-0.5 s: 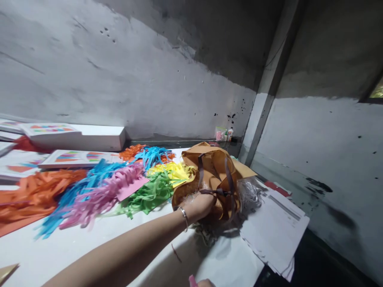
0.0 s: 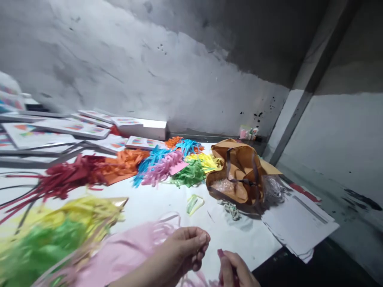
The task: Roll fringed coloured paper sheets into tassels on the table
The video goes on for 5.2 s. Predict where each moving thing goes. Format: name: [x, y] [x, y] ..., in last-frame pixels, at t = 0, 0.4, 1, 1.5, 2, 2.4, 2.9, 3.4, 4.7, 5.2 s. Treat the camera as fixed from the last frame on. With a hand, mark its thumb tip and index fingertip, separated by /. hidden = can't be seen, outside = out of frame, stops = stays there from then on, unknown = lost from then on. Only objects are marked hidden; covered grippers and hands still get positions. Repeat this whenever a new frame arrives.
pink paper tassel: hidden outside outside outside outside [25, 250] stops
pink fringed paper sheet: [126, 254] [126, 254] [126, 254] [126, 254] [126, 254] [116, 265] [126, 274] outside outside outside
left hand: [213, 238]/[205, 247] outside outside outside outside/[13, 275] outside/[95, 272] outside outside outside outside

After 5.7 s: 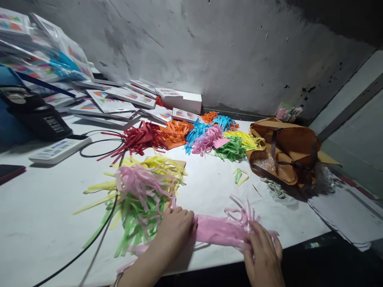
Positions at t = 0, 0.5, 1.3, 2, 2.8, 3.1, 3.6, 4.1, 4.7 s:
pink fringed paper sheet: [206, 229] [207, 229] [202, 229] [201, 235] [198, 235] [199, 237] [197, 240] [195, 241] [197, 245]
left hand: [192, 220]/[190, 226] [192, 218]/[190, 226] [192, 216]/[189, 227] [194, 239]/[198, 244] [186, 227]/[185, 233] [189, 232]/[194, 234] [180, 234]/[185, 245] [182, 238]/[189, 244] [186, 239]/[186, 249]
right hand: [249, 243]/[243, 237] [238, 256]/[224, 241] [204, 247]/[197, 230] [211, 244]/[201, 239] [213, 233]/[206, 230] [208, 237]/[202, 244] [220, 239]/[213, 242] [207, 240]/[201, 244] [211, 241]/[205, 248]

